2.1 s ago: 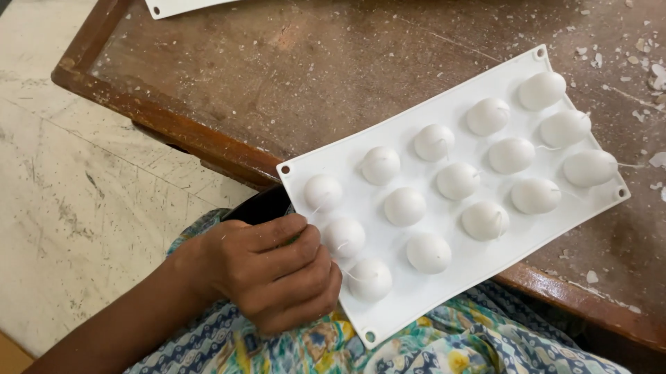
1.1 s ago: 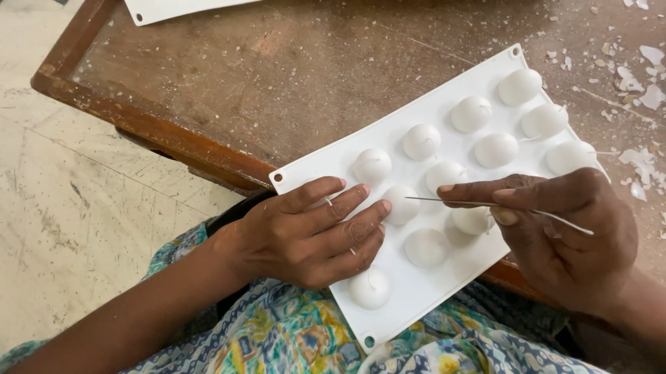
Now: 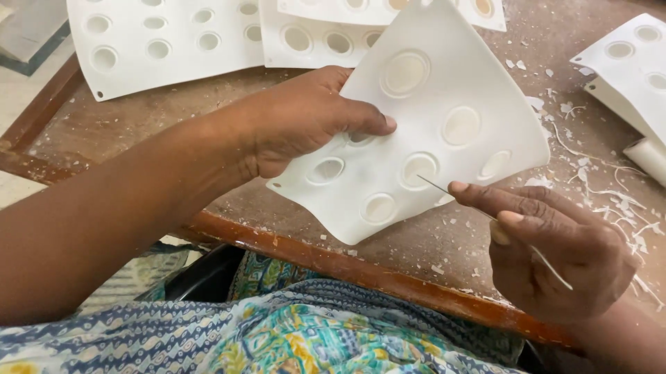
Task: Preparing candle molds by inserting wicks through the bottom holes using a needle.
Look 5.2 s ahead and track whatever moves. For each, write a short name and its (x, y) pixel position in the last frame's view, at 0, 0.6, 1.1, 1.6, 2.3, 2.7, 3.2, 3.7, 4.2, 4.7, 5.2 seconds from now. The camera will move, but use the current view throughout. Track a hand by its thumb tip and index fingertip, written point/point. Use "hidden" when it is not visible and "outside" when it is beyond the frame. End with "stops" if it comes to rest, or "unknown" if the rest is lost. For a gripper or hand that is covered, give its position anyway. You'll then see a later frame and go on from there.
white silicone candle mold: (421, 140) (424, 143) (437, 159) (487, 203) (428, 247) (425, 236) (415, 221) (423, 217) (430, 219) (429, 216) (437, 154)
long metal needle: (445, 190) (434, 183) (427, 192) (430, 209) (433, 226) (443, 224) (487, 191) (533, 174) (550, 155) (557, 150) (500, 180)
short white wick: (552, 268) (515, 256) (467, 273) (428, 251) hidden hidden hidden hidden hidden hidden hidden
left hand: (389, 128)/(395, 103) (398, 135)/(414, 110) (419, 158)/(436, 140) (413, 202)/(431, 172) (376, 276)/(373, 284) (369, 268)/(368, 275) (376, 284)/(372, 266) (374, 288)/(366, 262) (357, 278)/(357, 260) (372, 268)/(368, 253) (391, 150)/(394, 138)
right hand: (496, 215)/(505, 192) (471, 199)/(491, 200) (448, 213)/(465, 221) (454, 252)/(467, 225) (470, 235)/(453, 214) (457, 225)/(443, 224) (520, 182)/(509, 172) (559, 158)/(545, 153) (581, 139)/(560, 132) (598, 133)/(572, 136) unknown

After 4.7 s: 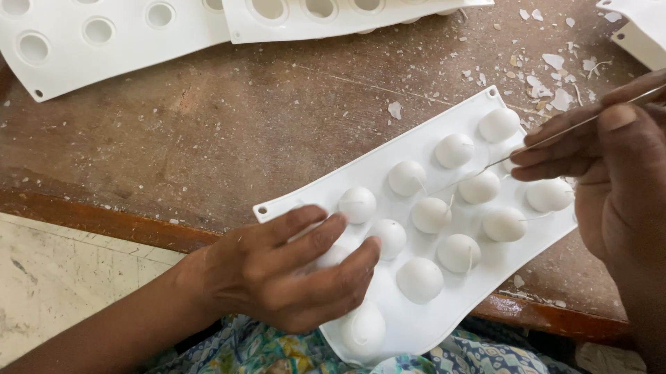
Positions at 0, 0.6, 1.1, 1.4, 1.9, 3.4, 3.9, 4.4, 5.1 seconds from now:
white silicone candle mold: (427, 220) (433, 143) (435, 155) (434, 153) (445, 160) (441, 229) (431, 223) (431, 222) (435, 219)
long metal needle: (572, 128) (507, 168) (449, 204) (458, 206) (448, 207) (438, 239) (473, 205) (483, 196) (489, 202)
left hand: (365, 285)/(358, 267) (378, 144)/(381, 124) (389, 163)/(392, 150) (386, 159)/(394, 144) (398, 170)/(402, 151) (398, 337)/(381, 303) (393, 309)/(374, 291) (387, 306)/(372, 291) (392, 302)/(370, 289)

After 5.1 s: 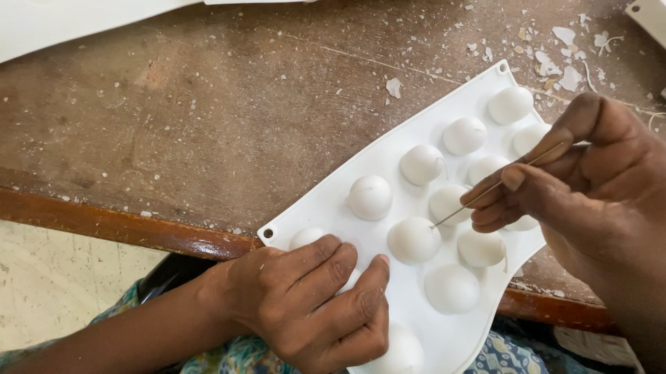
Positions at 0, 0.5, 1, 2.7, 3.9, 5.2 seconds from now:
white silicone candle mold: (437, 211) (440, 211) (440, 209) (435, 204) (482, 150) (455, 79)
long metal needle: (491, 188) (506, 209) (477, 224) hidden hidden outside
left hand: (387, 306)/(361, 290) (383, 307)/(364, 289) (381, 284)/(391, 259) (374, 267)/(368, 254) (397, 195)/(406, 157) unknown
right hand: (517, 164)/(539, 154) (559, 179)/(576, 175) (519, 216)/(536, 214) (649, 100)/(628, 96) (621, 268)/(607, 265) outside

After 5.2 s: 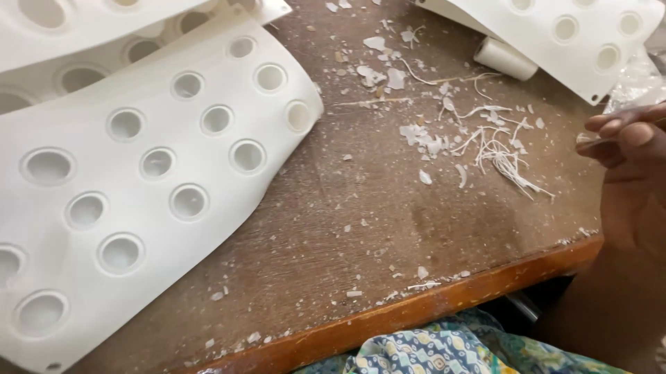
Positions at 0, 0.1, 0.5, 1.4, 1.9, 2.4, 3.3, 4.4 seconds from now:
long metal needle: (614, 137) (593, 146) (389, 266) (321, 202) (328, 204) (328, 205) (328, 205) (338, 189)
bunch of white wicks: (502, 158) (502, 158) (502, 158) (502, 158) (535, 156) (503, 183) (343, 240) (448, 140)
right hand: (632, 145)/(628, 148) (628, 154)/(633, 154) (426, 306)/(444, 306) (569, 140)/(573, 134) (556, 205)/(569, 197) (533, 150)/(521, 145) (357, 215)/(357, 169) (366, 214)/(344, 181)

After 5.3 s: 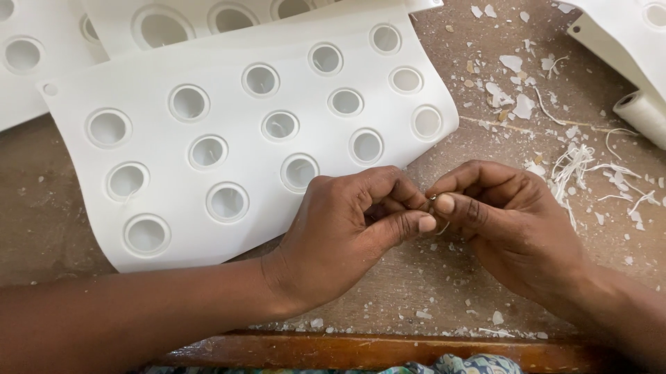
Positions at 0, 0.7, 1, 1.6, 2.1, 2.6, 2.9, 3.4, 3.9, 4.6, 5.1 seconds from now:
long metal needle: (431, 203) (426, 207) (425, 207) (425, 206) (403, 242) (428, 206) (425, 206) (421, 206) (421, 205) (404, 232) (479, 180)
short white wick: (442, 225) (438, 229) (437, 229) (433, 231) (435, 233) (427, 236) (428, 240) (419, 240) (417, 239) (413, 221) (496, 189)
left hand: (431, 222)/(421, 215) (427, 226)/(419, 221) (428, 227)/(417, 221) (427, 228)/(412, 222) (423, 209)/(425, 193) (423, 212)/(413, 192) (430, 206)/(416, 197) (418, 196)/(401, 199) (413, 204)/(405, 204) (404, 149)/(390, 148) (44, 187)/(21, 166)
right hand: (456, 203)/(440, 193) (449, 198)/(434, 198) (451, 198)/(434, 199) (451, 204)/(434, 194) (446, 211)/(427, 203) (434, 218)/(416, 213) (436, 215)/(415, 211) (430, 215)/(414, 214) (430, 215)/(415, 216) (424, 205)/(413, 207) (520, 174)/(510, 167)

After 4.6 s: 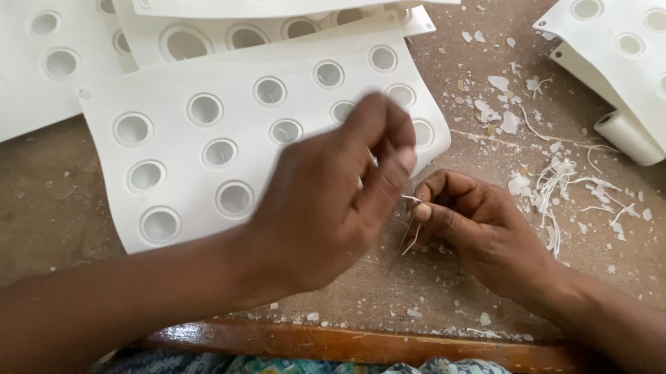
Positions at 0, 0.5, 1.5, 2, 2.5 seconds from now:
white silicone candle mold: (271, 133) (271, 133) (285, 168) (298, 143) (304, 129)
long metal needle: (406, 234) (479, 190) (446, 185) (447, 145) (443, 103)
short white wick: (414, 220) (494, 199) (472, 195) (496, 146) (449, 132)
left hand: (406, 150)/(394, 150) (91, 174)/(77, 154) (216, 240)/(239, 214) (222, 192)/(249, 187) (202, 112)/(259, 108)
right hand: (426, 209)/(416, 211) (517, 185)/(508, 178) (491, 179)/(487, 172) (467, 149)/(461, 140) (473, 93)/(478, 97)

